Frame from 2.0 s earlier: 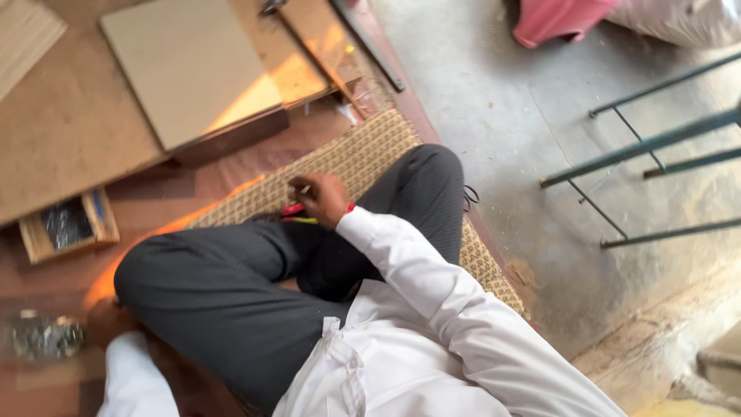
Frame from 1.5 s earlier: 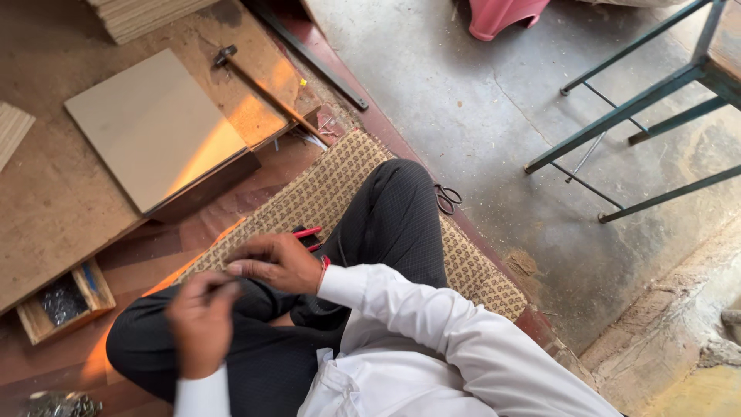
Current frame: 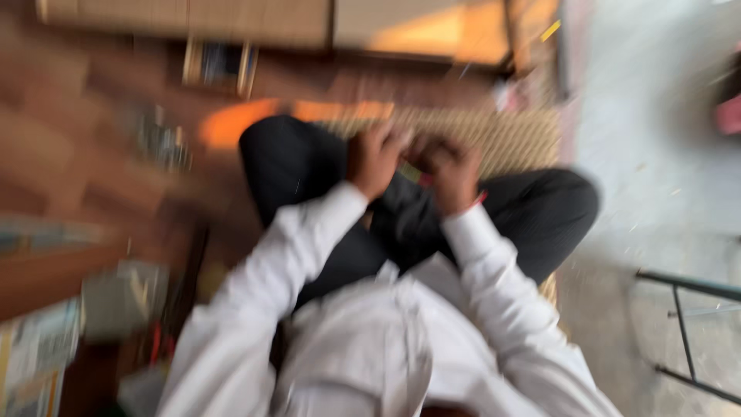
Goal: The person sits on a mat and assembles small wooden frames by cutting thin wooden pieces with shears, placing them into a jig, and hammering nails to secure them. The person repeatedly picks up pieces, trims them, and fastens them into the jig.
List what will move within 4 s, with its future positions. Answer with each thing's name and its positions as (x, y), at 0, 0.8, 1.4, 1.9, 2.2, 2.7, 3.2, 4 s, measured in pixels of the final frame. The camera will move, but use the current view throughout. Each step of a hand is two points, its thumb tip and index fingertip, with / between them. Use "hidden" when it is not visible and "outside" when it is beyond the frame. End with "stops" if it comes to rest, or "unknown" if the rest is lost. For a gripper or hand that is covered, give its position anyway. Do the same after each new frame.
small metal hanger hook: hidden (419, 149) (426, 103) (430, 73) (409, 45) (405, 47) (405, 47) hidden
left hand: (405, 134)/(399, 143) (408, 142)/(412, 143) (400, 130)/(395, 124) unknown
right hand: (429, 148)/(421, 146) (428, 146)/(427, 137) (409, 136)/(407, 132) (433, 74)/(432, 77) (412, 44)/(410, 48) (409, 50)/(407, 53) (407, 49)/(403, 56) (407, 50)/(401, 54)

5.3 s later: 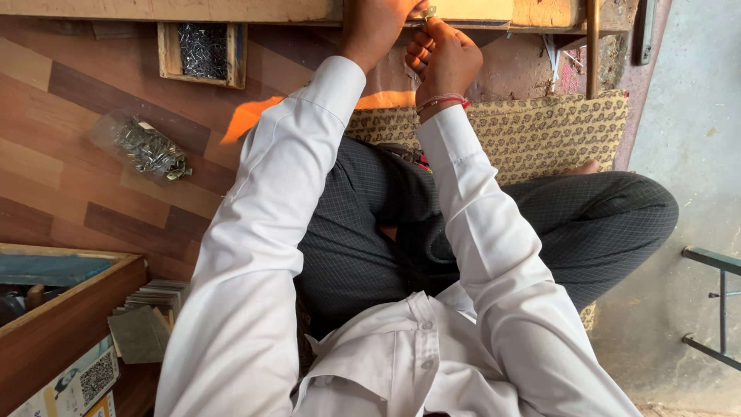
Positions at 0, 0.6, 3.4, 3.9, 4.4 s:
wooden-handled hammer: (593, 32) (593, 32) (481, 81) (470, 82) (520, 84)
right hand: (436, 12)/(427, 20) (432, 11)/(425, 19) (487, 149)/(503, 121) (482, 149)/(496, 122) (503, 137)/(494, 120)

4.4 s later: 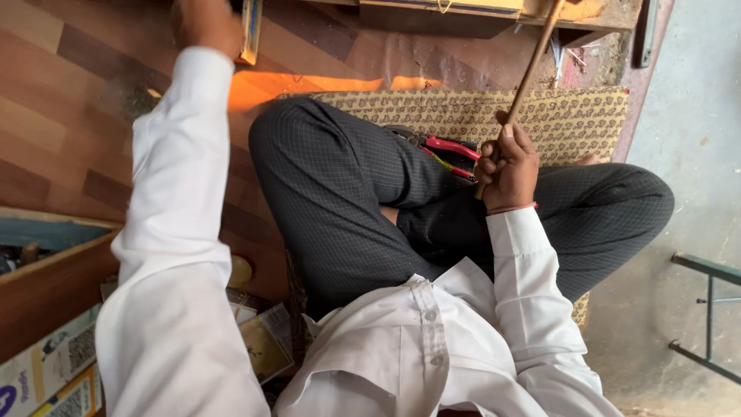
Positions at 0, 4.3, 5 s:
wooden-handled hammer: (530, 72) (517, 62) (476, 67)
left hand: (225, 5)/outside (420, 12)/(422, 11) outside/(420, 1)
right hand: (509, 129)/(501, 112) (500, 132)/(509, 116) (489, 139)/(502, 118)

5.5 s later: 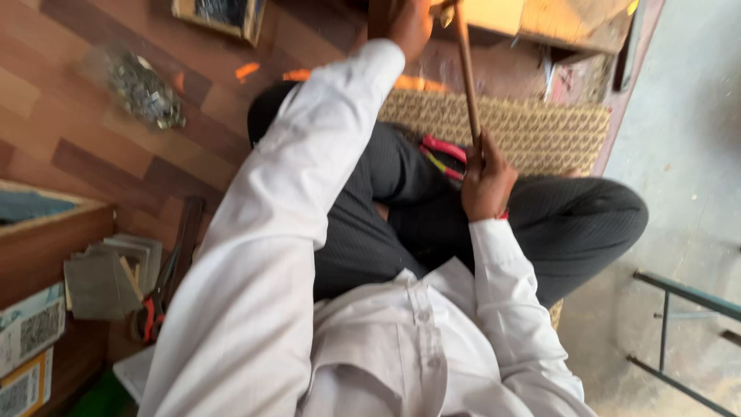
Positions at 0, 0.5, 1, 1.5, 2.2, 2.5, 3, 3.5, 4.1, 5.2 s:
tan rectangular board: (484, 14) (484, 14) (469, 1) outside (457, 7) (459, 9) (470, 6) (461, 13) (469, 5) outside
wooden-handled hammer: (468, 79) (481, 77) (554, 101) (559, 105) (472, 82) (475, 64) (447, 76) (470, 68) (443, 76) outside
small metal hanger hook: (446, 17) hidden hidden hidden (412, 6) (419, 8) (422, 9) (423, 12) (426, 8) hidden
left hand: outside (430, 6)/outside (444, 27)/outside outside outside/(394, 2) outside/(402, 4) outside/(402, 12) outside/(408, 8) outside/(409, 3) outside
right hand: (480, 147)/(489, 128) (480, 146)/(491, 128) (512, 131)/(502, 121) (500, 130)/(494, 119) (488, 133)/(499, 116) (495, 125)/(511, 103) (486, 129)/(494, 108) (491, 132)/(502, 115) (487, 121)/(496, 106) (528, 83)/(531, 66)

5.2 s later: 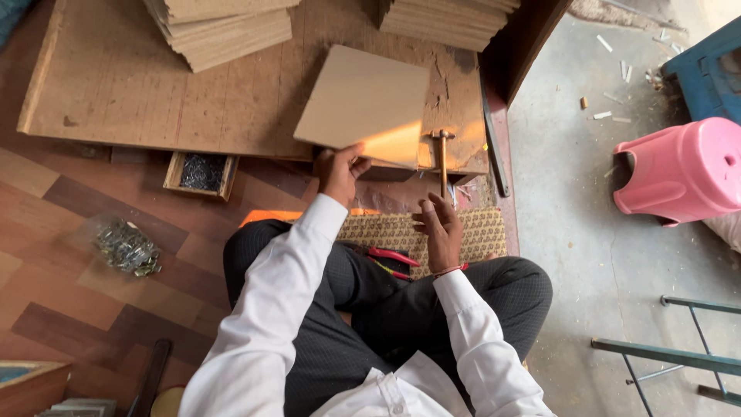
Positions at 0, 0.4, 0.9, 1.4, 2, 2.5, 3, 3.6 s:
tan rectangular board: (365, 104) (408, 121) hidden hidden hidden hidden hidden hidden
tan rectangular board: hidden outside outside outside hidden hidden (251, 41) (418, 154)
left hand: (356, 143)/(356, 140) (338, 125)/(346, 119) (314, 107)/(334, 110) (316, 101)/(318, 105) (209, 10)/(176, 2) (224, 20)/(211, 19) (233, 16)/(241, 25) (420, 184)/(409, 177)
right hand: (434, 202)/(435, 191) (474, 143)/(460, 135) outside (446, 193)/(451, 185) (458, 178)/(475, 170) (452, 176)/(464, 170) (453, 170)/(461, 164) (436, 155)/(438, 155)

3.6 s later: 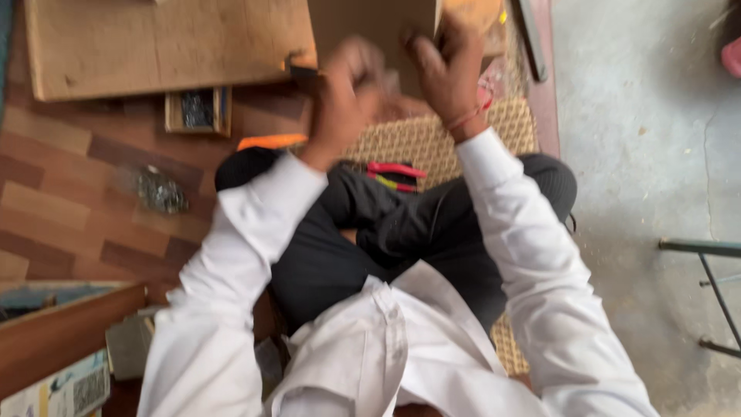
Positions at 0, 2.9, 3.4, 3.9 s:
tan rectangular board: (373, 35) hidden (340, 26) (330, 12)
large metal shears: (572, 222) (399, 73) (390, 58) (378, 45)
right hand: (410, 33)/(415, 33) (389, 116)/(426, 67) (378, 116)/(422, 54) (362, 84)/(415, 37)

